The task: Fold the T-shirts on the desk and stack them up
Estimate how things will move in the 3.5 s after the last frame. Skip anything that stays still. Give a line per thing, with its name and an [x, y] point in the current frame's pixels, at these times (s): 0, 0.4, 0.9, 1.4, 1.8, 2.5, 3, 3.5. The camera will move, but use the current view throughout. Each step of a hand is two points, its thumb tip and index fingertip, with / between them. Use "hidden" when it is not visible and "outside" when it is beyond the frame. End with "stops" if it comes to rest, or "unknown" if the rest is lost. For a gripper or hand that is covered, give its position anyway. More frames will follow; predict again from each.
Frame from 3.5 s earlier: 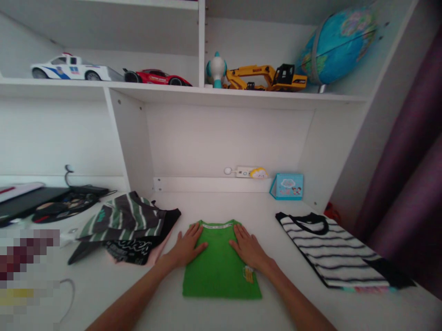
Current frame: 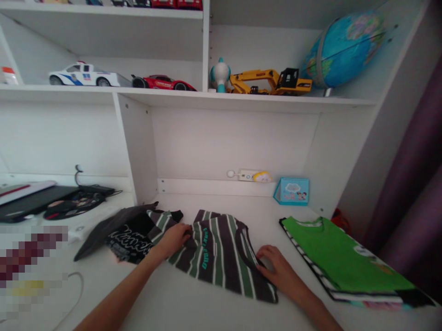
gray and green striped T-shirt: [218, 253] [201, 245] [199, 239] [218, 183] [237, 165] [234, 237] [234, 262] [226, 258]
left hand: [191, 236]/[194, 233] [234, 278]/[232, 236] [213, 213]/[213, 212] [174, 168]/[176, 166] [153, 111]/[153, 110] [181, 160]/[180, 159] [220, 245]/[215, 227] [213, 233]/[211, 220]
right hand: [258, 266]/[256, 261] [247, 246]/[238, 235] [216, 255]/[225, 230] [274, 153]/[270, 150] [330, 89]/[316, 87] [289, 159]/[283, 157] [244, 243]/[244, 229] unknown

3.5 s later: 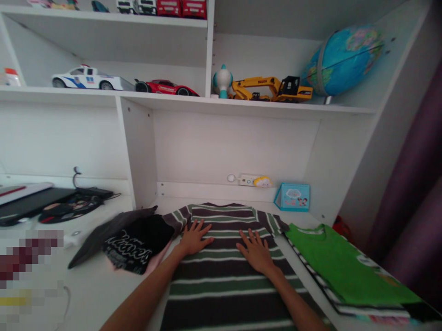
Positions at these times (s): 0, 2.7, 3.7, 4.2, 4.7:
gray and green striped T-shirt: [227, 267] [237, 263] [240, 268] [239, 266] [220, 268]

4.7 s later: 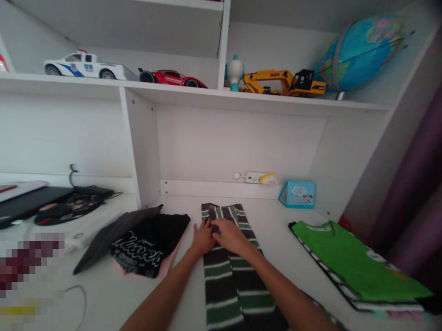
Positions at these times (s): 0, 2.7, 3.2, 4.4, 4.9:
gray and green striped T-shirt: [233, 267] [242, 273] [248, 274] [242, 201] [248, 261]
left hand: [215, 236]/[217, 225] outside [214, 288]/[218, 280] [214, 193]/[213, 188] [226, 271]/[239, 257]

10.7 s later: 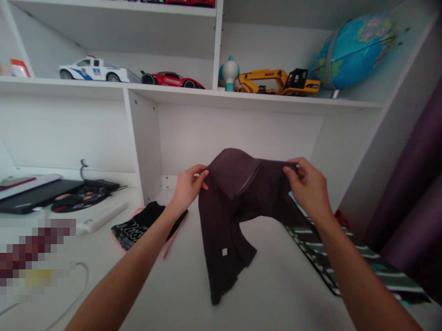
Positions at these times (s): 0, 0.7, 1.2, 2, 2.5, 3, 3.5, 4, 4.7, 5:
plain dark gray T-shirt: [235, 202] [249, 207] [246, 182] [240, 221] [233, 256] [231, 250] stops
left hand: [208, 171]/[208, 171] [223, 168]/[222, 157] [184, 149]/[183, 153] [153, 129]/[155, 132] [210, 219]/[208, 208] [220, 252]/[218, 232] unknown
right hand: [285, 168]/[284, 166] [249, 133]/[240, 133] unknown

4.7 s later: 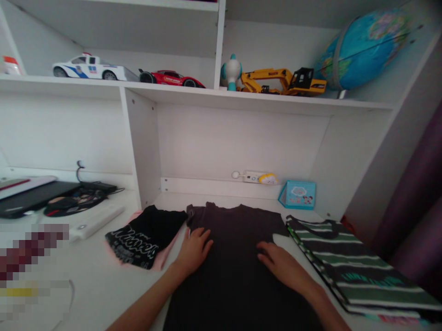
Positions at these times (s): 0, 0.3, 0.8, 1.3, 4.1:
plain dark gray T-shirt: [235, 262] [235, 262] [235, 262] [235, 262] [252, 260]
black printed T-shirt bundled with pink garment: [145, 236] [143, 236] [96, 260] [107, 255] [107, 255]
left hand: [210, 241]/[210, 231] [175, 233]/[179, 220] [166, 230]/[169, 219] [197, 217]/[191, 209] [223, 234]/[222, 222]
right hand: [263, 257]/[259, 249] [232, 255]/[231, 241] [232, 256]/[231, 241] [232, 254]/[231, 239] [251, 297]/[244, 297]

